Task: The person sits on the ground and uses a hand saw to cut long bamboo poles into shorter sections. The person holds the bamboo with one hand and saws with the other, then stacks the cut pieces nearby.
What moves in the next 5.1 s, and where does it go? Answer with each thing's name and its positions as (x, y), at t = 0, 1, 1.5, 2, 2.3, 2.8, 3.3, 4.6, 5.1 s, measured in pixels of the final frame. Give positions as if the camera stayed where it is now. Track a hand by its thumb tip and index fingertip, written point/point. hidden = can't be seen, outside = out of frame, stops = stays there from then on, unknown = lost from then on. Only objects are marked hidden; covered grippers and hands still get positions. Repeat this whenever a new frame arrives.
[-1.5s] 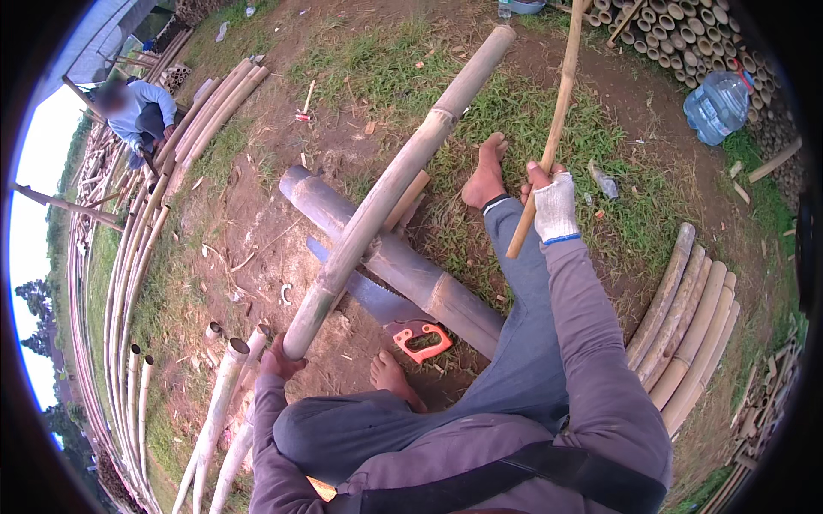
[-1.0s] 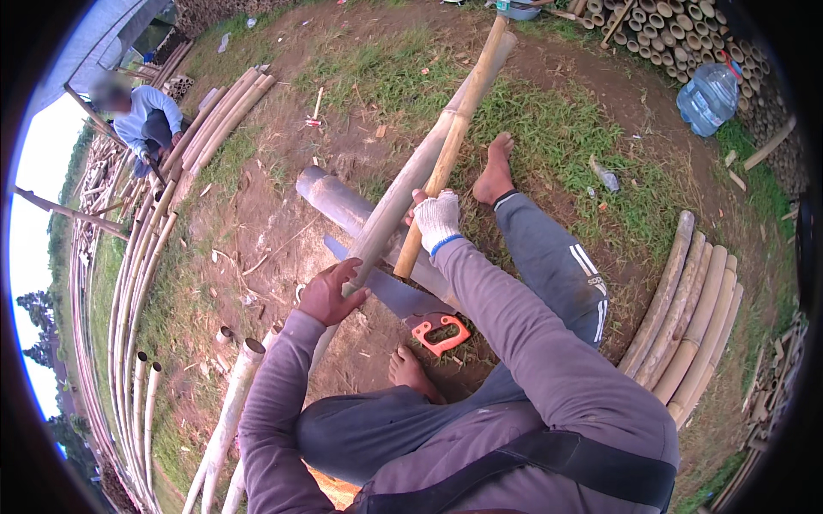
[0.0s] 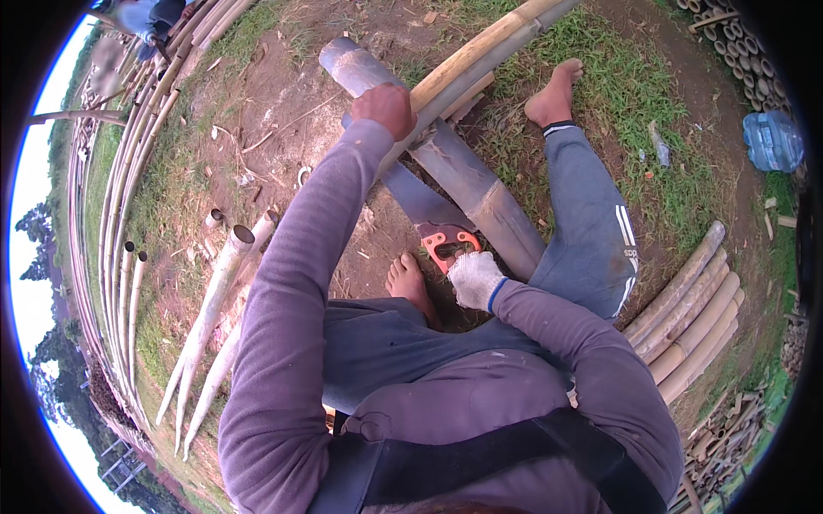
long grey-green bamboo pole: (390, 157) (390, 155) (385, 156) (405, 140) (402, 148) (409, 144) (387, 162) (370, 165) (408, 138)
thin yellow bamboo measuring strip: (469, 54) (487, 48) (495, 37) (500, 41) (498, 33) (498, 42) (465, 63) (432, 75) (488, 46)
hand saw with orange handle: (428, 209) (475, 250) (468, 234) (454, 236) (454, 234) (454, 233) (465, 228) (433, 184) (442, 181)
left hand: (410, 117)/(399, 104) (405, 116)/(398, 98) (405, 114)/(391, 90) (418, 109)/(405, 86) (413, 109)/(401, 87) (424, 112)/(409, 87) (422, 106)/(409, 86) (401, 105)/(392, 89) (451, 87)/(437, 65)
right hand: (458, 289)/(455, 265) (515, 336)/(517, 308) (492, 305)/(501, 288) (485, 312)/(485, 288) (483, 312)/(486, 287) (483, 312)/(487, 290) (491, 301)/(499, 285) (463, 236)/(477, 233) (456, 224)/(468, 219)

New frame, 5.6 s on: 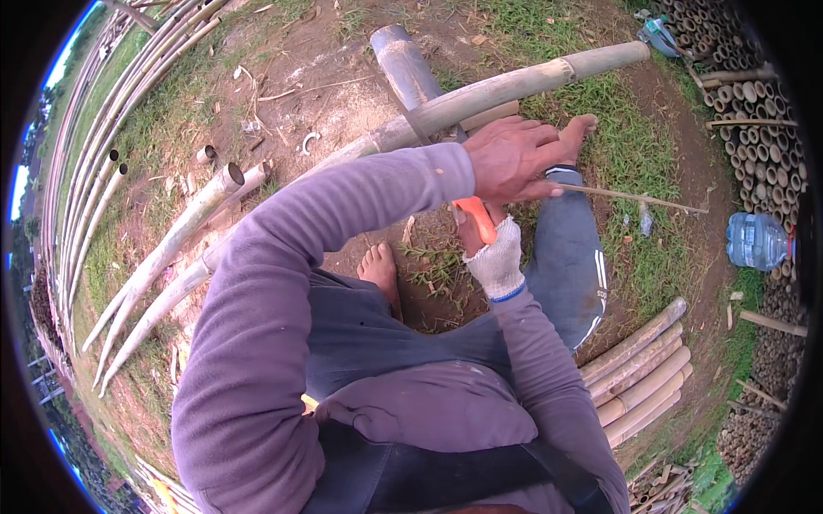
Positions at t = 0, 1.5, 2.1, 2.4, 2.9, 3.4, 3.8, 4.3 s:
long grey-green bamboo pole: (354, 153) (337, 173) (342, 167) (334, 174) (334, 173) (335, 171) stops
thin yellow bamboo measuring strip: (617, 195) (609, 156) stops
hand saw with orange handle: (427, 141) (452, 190) (434, 148) (450, 186) (443, 178) (429, 158) (412, 118) (415, 133)
left hand: (545, 192)/(558, 153) (323, 201)/(314, 175) (323, 203)/(314, 177) (323, 202)/(312, 177) (321, 199)/(311, 173) (322, 198)/(313, 171) (326, 195)/(317, 170) (330, 197)/(320, 171)
right hand: (460, 216)/(467, 205) (484, 241)/(489, 214) (467, 202)/(471, 181) (489, 246)/(495, 219) (482, 235)/(487, 213) (473, 210)/(477, 190) (447, 155)/(451, 142) (459, 180)/(468, 161)

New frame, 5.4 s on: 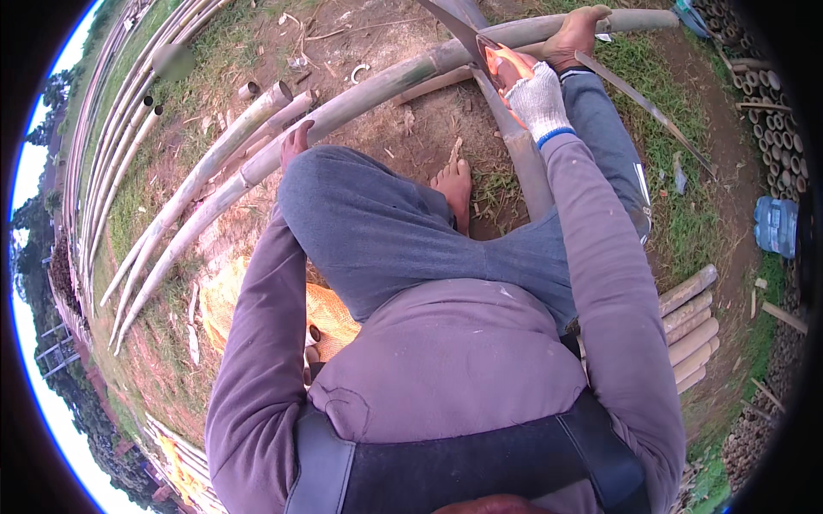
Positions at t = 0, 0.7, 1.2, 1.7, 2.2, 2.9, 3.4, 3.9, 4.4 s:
long grey-green bamboo pole: (354, 103) (379, 92) stops
hand saw with orange handle: (473, 41) (455, 29) (504, 86) (516, 103) (518, 112) (476, 52) (491, 74) (506, 97) (514, 109)
left hand: (331, 144)/(310, 120) (368, 122)/(354, 91) (368, 120)/(359, 95) stops
right hand: (495, 62)/(501, 57) (476, 47)/(490, 46) (547, 136)/(553, 143) (553, 161)/(558, 168) (557, 179)/(560, 185) (517, 100)/(526, 105) (531, 127)/(538, 131) (542, 150)/(548, 156) (550, 166)/(556, 174)

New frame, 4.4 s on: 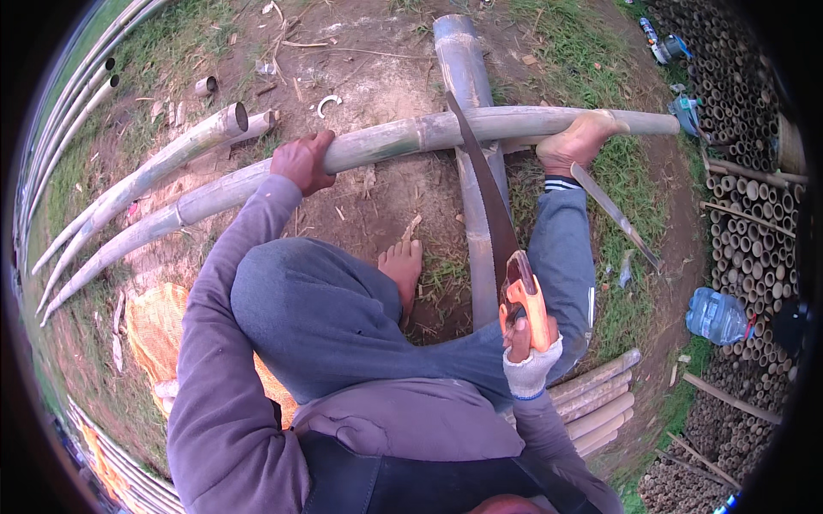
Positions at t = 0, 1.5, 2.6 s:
hand saw with orange handle: (500, 229) (490, 213) (495, 226)
right hand: (518, 304)/(520, 308) (510, 287)/(514, 292) (514, 297)/(519, 303)

